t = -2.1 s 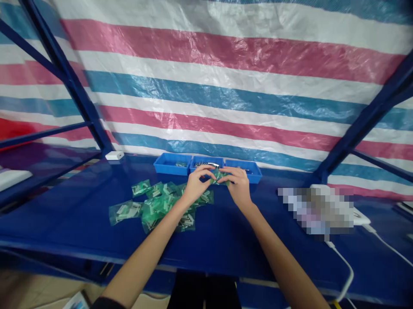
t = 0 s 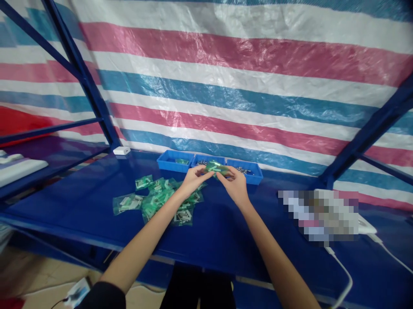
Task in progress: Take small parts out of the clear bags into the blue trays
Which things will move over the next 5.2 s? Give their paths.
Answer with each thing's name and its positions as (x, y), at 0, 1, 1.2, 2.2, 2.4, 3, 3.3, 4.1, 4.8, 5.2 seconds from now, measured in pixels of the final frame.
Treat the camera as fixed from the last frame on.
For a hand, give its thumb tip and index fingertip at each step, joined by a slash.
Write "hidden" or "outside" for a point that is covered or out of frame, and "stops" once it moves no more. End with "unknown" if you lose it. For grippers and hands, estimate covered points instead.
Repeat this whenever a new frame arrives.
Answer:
small green bag of parts: (216, 167) (209, 166) (185, 150) (182, 159) stops
small green bag of parts: hidden hidden hidden hidden hidden hidden hidden (204, 196) (211, 182) (172, 147)
left hand: (214, 173)/(214, 172) (206, 165)/(203, 175) (183, 153)/(185, 153) (195, 168)/(197, 167) (193, 208)/(197, 201) (196, 215)/(195, 204) (196, 215)/(190, 207) (197, 194)/(196, 188) (207, 177)/(211, 177) (170, 151)/(174, 154)
right hand: (218, 173)/(219, 168) (220, 170)/(221, 167) (226, 168)/(226, 165) (235, 182)/(234, 172) (287, 208)/(286, 191) (324, 216)/(327, 202) (317, 216)/(317, 202) (200, 203)/(205, 198) (215, 181)/(216, 183) (210, 187)/(208, 180)

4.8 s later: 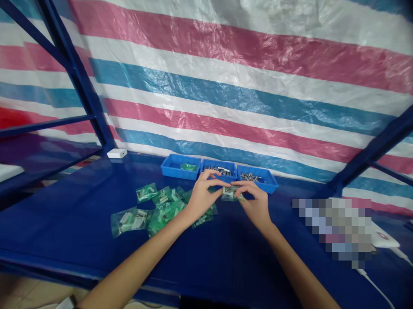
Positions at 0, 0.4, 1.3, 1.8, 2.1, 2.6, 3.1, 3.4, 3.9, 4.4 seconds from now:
small green bag of parts: (229, 192) (183, 152) (187, 162) (190, 167) (190, 167) (190, 167) (190, 167) (190, 167) hidden hidden
small green bag of parts: hidden (211, 195) (211, 195) (211, 195) (218, 195) (226, 186) (225, 190) (222, 187) (189, 164) (192, 168)
left hand: (223, 187)/(229, 187) (179, 156)/(183, 159) (194, 169)/(193, 171) (214, 189)/(213, 189) (217, 196)/(220, 191) (225, 188)/(224, 187) (222, 186)/(217, 188) (217, 185)/(212, 181) (183, 162)/(184, 160) (193, 167)/(191, 167)
right hand: (235, 192)/(235, 194) (226, 197)/(223, 189) (218, 206)/(214, 203) (216, 205)/(212, 195) (219, 203)/(219, 194) (228, 188)/(229, 180) (227, 190)/(236, 189) (225, 190)/(229, 191) (221, 193)/(222, 192) (219, 196)/(221, 194)

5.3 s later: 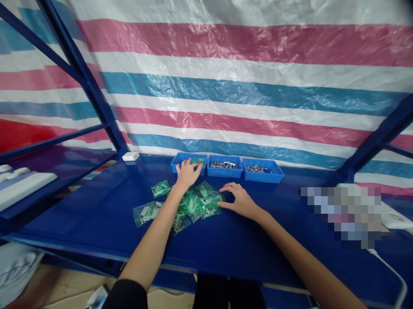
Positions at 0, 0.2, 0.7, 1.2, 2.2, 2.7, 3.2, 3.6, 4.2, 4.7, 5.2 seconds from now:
small green bag of parts: (217, 198) (222, 194) (233, 168) (231, 186) (197, 161) stops
small green bag of parts: hidden hidden hidden hidden (203, 190) (203, 190) (222, 189) (227, 188) (227, 180) (230, 180) (179, 152)
left hand: (201, 165)/(200, 166) (202, 165)/(200, 164) (231, 179)/(228, 182) (228, 179)/(228, 178) (194, 163)/(193, 157) (201, 166)/(199, 164) (223, 189)/(216, 184) (225, 195)/(222, 174) (225, 181)/(224, 178) (221, 179)/(228, 176) (176, 156)/(177, 156)
right hand: (218, 205)/(220, 193) (220, 201)/(225, 190) (233, 176)/(234, 170) (239, 182)/(231, 186) (227, 188)/(225, 184) (212, 207)/(207, 192) (223, 193)/(227, 183) (224, 195)/(229, 181) (229, 182)/(229, 182) (233, 182)/(230, 186) (226, 186)/(225, 179)

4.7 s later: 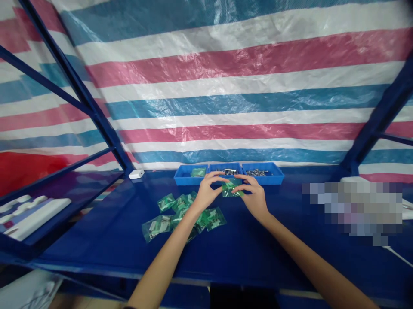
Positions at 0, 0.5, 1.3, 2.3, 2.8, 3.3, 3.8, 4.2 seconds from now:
small green bag of parts: (231, 186) (181, 165) (183, 172) hidden hidden hidden hidden hidden
small green bag of parts: (216, 218) (216, 218) (216, 218) (214, 219) (221, 202) (228, 179) (226, 174) (185, 161)
left hand: (223, 186)/(229, 183) (179, 169)/(180, 168) (178, 173)/(177, 171) (187, 174)/(185, 180) (192, 174)/(189, 177) (230, 184)/(226, 182) (229, 183)/(225, 185) (188, 167)/(186, 173)
right hand: (234, 189)/(232, 193) (227, 193)/(227, 186) (225, 198)/(223, 195) (218, 221)/(215, 211) (218, 215)/(218, 200) (231, 182)/(232, 178) (237, 181)/(235, 179) (236, 183)/(235, 179)

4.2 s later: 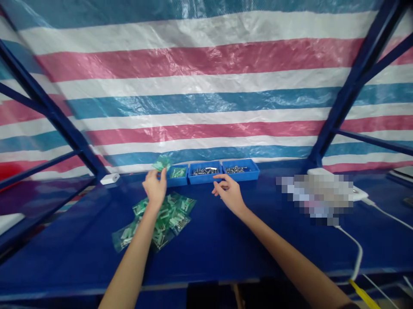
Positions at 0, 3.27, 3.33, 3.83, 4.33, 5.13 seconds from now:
small green bag of parts: (163, 163) (166, 176) stops
small green bag of parts: hidden (206, 197) (208, 196) (210, 181) (209, 188) (205, 179)
larger clear green bag of long parts: (125, 236) hidden (175, 243) stops
right hand: (214, 183)/(213, 179) (199, 209)/(206, 197) (201, 207)/(209, 196) (207, 190)/(212, 178) (214, 186)/(214, 189) (212, 183)/(215, 177)

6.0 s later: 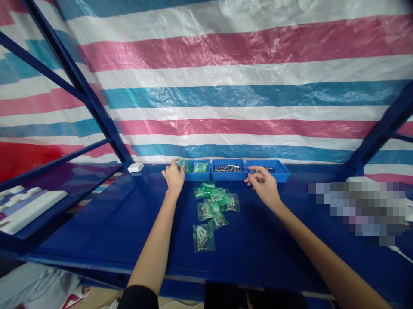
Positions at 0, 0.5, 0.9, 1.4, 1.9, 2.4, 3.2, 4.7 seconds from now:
left hand: (183, 166)/(179, 160) (184, 167)/(184, 161) (194, 168)/(193, 174) (194, 169)/(193, 175) (222, 181)/(228, 174) (221, 183)/(224, 176) (218, 180)/(222, 176) (203, 206)/(211, 185)
right hand: (248, 174)/(248, 169) (248, 174)/(246, 173) (257, 174)/(255, 170) (257, 173)/(253, 173) (258, 175)/(258, 171) (259, 172)/(255, 173) (258, 172)/(266, 167) (212, 261)/(199, 223)

